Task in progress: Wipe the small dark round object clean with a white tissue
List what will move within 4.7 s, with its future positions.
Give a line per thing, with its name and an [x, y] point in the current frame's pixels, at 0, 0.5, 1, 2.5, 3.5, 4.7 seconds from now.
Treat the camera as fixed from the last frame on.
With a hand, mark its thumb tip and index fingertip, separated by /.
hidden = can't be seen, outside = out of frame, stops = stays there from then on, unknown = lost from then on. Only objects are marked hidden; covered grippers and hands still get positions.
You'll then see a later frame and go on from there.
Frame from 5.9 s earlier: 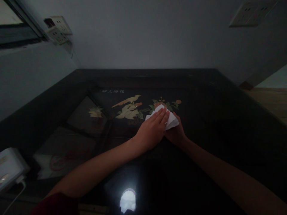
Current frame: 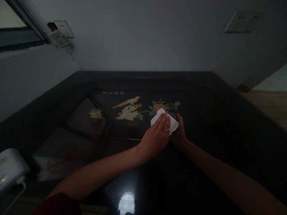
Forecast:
white tissue: [165, 121] [179, 134] [176, 122] [172, 132] [173, 132] [189, 130]
small dark round object: [170, 118] [167, 119] [181, 108] stops
left hand: [166, 133]/[170, 119] [175, 150]/[189, 133] [169, 119]/[176, 120] [164, 130]/[170, 121] [165, 131]/[170, 121] [186, 133]/[184, 119]
right hand: [175, 113]/[167, 113] [178, 131]/[180, 121] [191, 99]/[183, 97] [177, 112]/[182, 102] [175, 113]/[179, 103] [192, 124]/[191, 120]

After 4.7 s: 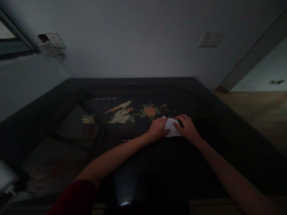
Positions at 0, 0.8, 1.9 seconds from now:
left hand: [169, 130]/[168, 119] [168, 135]/[168, 126] [168, 136]/[170, 126]

